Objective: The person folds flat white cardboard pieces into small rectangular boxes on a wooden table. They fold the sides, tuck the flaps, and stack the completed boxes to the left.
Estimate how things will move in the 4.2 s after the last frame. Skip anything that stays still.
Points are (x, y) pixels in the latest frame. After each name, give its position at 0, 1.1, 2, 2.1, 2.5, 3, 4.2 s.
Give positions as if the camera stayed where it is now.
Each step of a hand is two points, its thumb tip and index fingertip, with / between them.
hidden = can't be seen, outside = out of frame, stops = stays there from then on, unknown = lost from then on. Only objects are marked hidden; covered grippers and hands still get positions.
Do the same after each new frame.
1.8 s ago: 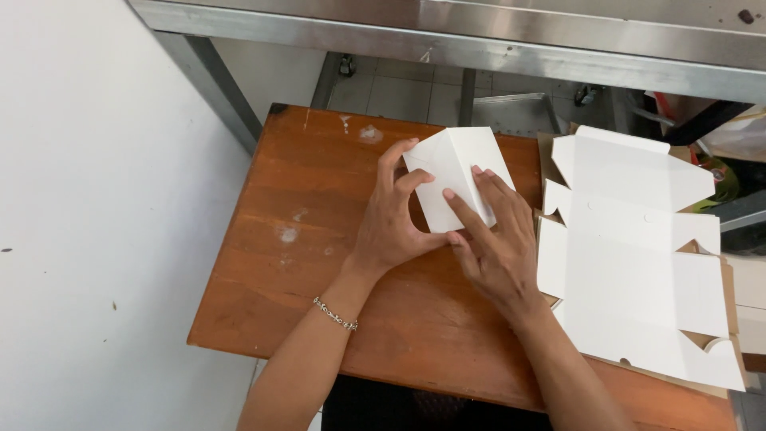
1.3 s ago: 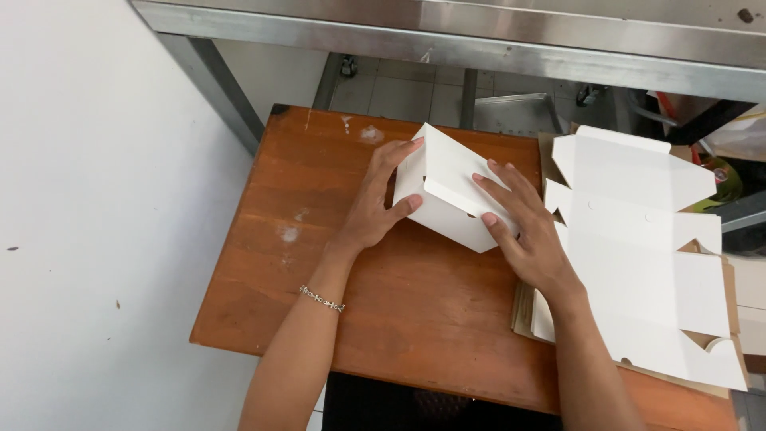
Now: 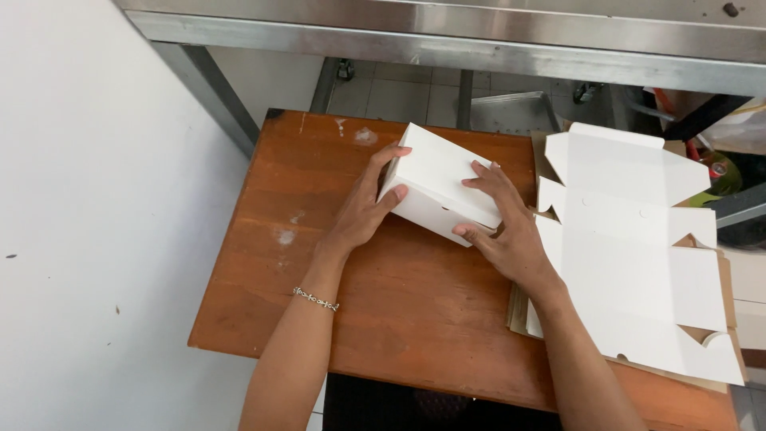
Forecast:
white cardboard box: (440, 183) (441, 178) (437, 187) (439, 186) (437, 185) (446, 186) (424, 152)
left hand: (408, 187)/(408, 149) (423, 206)/(416, 149) (399, 173)/(393, 137) (400, 171)/(392, 133) (402, 186)/(399, 136) (409, 198)/(392, 143) (415, 198)/(428, 165)
right hand: (451, 227)/(465, 183) (441, 231)/(441, 187) (475, 217)/(490, 166) (478, 217)/(495, 168) (473, 219)/(498, 166) (486, 198)/(495, 175) (466, 219)/(478, 164)

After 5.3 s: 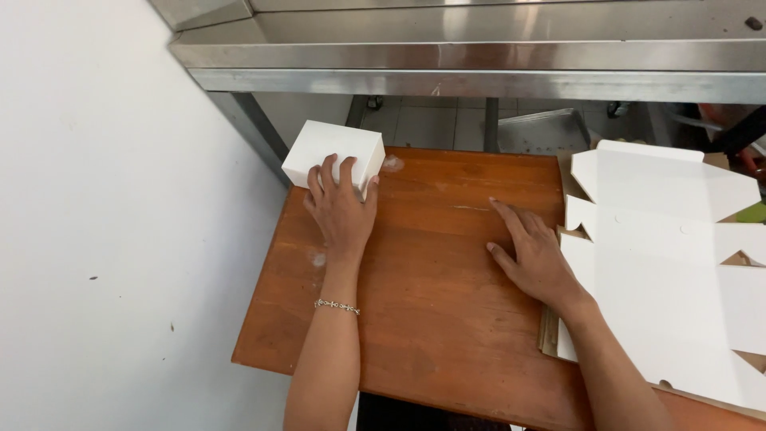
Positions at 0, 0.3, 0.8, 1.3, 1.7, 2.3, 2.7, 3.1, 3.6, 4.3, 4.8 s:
white foldable cardboard box blank: (661, 263) (661, 263) (661, 263) (653, 256) (664, 255) (696, 222) (690, 195) (509, 198) (451, 243) (442, 232) (446, 220)
left hand: (374, 179)/(354, 161) (369, 180)/(355, 159) (421, 199)/(432, 190) (417, 204)/(427, 192) (402, 195)/(417, 185) (413, 200)/(426, 191) (429, 210)/(441, 203) (362, 183)/(375, 175) (499, 277)/(515, 277) (492, 292)/(496, 283) (477, 264)/(475, 249)
right hand: (489, 247)/(491, 200) (490, 247)/(489, 204) (636, 208)/(646, 183) (735, 238)/outside outside outside outside (606, 200)/(614, 205) (528, 222)/(538, 215) (525, 230)/(525, 211) (510, 226)/(514, 217)

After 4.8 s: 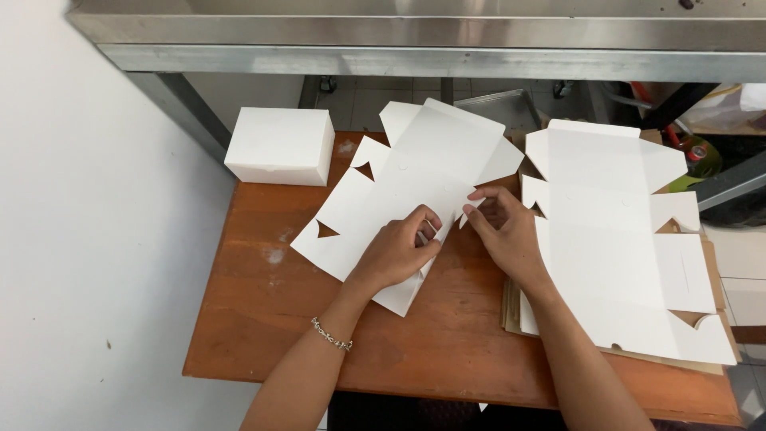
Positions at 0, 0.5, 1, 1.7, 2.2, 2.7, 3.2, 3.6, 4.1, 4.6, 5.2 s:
white foldable cardboard box blank: (405, 206) (405, 199) (405, 200) (404, 197) (412, 193) (398, 185) (391, 189) (390, 192) (391, 191) (389, 189) (397, 187)
left hand: (437, 249)/(435, 233) (440, 243)/(437, 238) (443, 242)/(439, 237) (441, 238)/(443, 232) (430, 242)/(435, 236) (420, 222)/(424, 212) (429, 229)/(429, 220) (435, 235)/(437, 229) (431, 235)/(430, 233) (426, 235)/(428, 232) (387, 205)/(391, 196)
right hand: (468, 208)/(471, 199) (459, 217)/(452, 209) (472, 217)/(447, 204) (470, 221)/(442, 202) (462, 219)/(449, 214) (455, 218)/(447, 197) (429, 302)/(425, 286) (443, 278)/(430, 259) (435, 253)/(428, 241) (438, 239)/(447, 246) (439, 232)/(436, 209)

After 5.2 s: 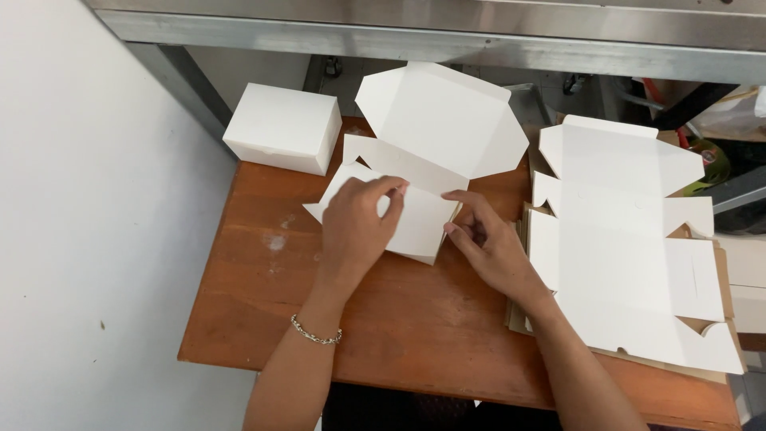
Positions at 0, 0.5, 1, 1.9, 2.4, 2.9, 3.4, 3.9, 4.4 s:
white foldable cardboard box blank: (407, 177) (412, 187) (418, 185) (437, 173) (434, 173) (418, 175) (415, 169) (409, 165) (407, 162)
left hand: (397, 195)/(402, 187) (334, 162)/(341, 158) (382, 190)/(385, 183) (404, 216)/(411, 221) (412, 234)/(435, 225) (418, 259)/(433, 231) (416, 231)/(419, 231) (424, 214)/(411, 226) (423, 225)/(423, 220)
right hand: (449, 226)/(447, 202) (477, 230)/(470, 223) (428, 261)/(429, 235) (465, 262)/(453, 257) (473, 261)/(453, 265) (494, 241)/(470, 250) (509, 246)/(477, 241) (492, 234)/(476, 238) (477, 216)/(478, 210)

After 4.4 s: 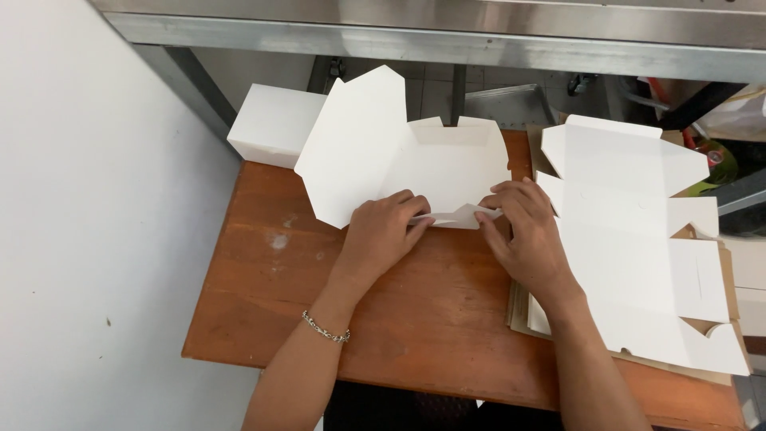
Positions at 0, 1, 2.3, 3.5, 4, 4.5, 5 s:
white foldable cardboard box blank: (409, 162) (405, 160) (416, 159) (426, 165) (411, 175) (415, 179) (420, 184)
left hand: (425, 224)/(425, 219) (385, 221)/(392, 224) (412, 214)/(406, 215) (410, 206)/(418, 189) (331, 164)/(275, 123) (343, 160)/(325, 124) (350, 158)/(354, 142)
right hand: (480, 215)/(481, 209) (472, 224)/(464, 215) (457, 233)/(445, 225) (454, 235)/(466, 233) (492, 202)/(491, 178) (483, 221)/(491, 173) (483, 219)/(476, 179)

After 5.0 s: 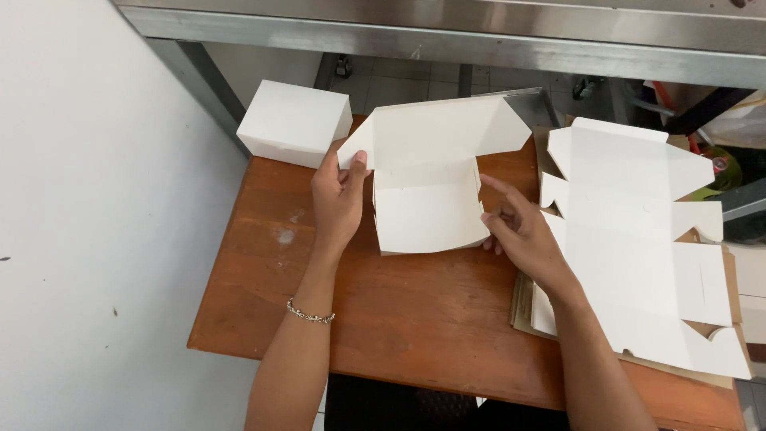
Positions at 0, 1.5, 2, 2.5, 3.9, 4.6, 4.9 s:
white foldable cardboard box blank: (427, 182) (442, 205) (423, 226) (428, 191) (436, 170) (432, 166) (433, 164)
left hand: (359, 154)/(363, 139) (390, 166)/(402, 169) (387, 168)/(394, 160) (424, 229)/(424, 211) (448, 219)/(444, 219) (452, 219)/(452, 211) (451, 224)/(450, 223)
right hand: (489, 217)/(482, 178) (541, 242)/(518, 173) (445, 277)/(443, 208) (466, 216)/(470, 176) (481, 204)/(488, 170) (476, 206)/(479, 176) (470, 210)/(466, 183)

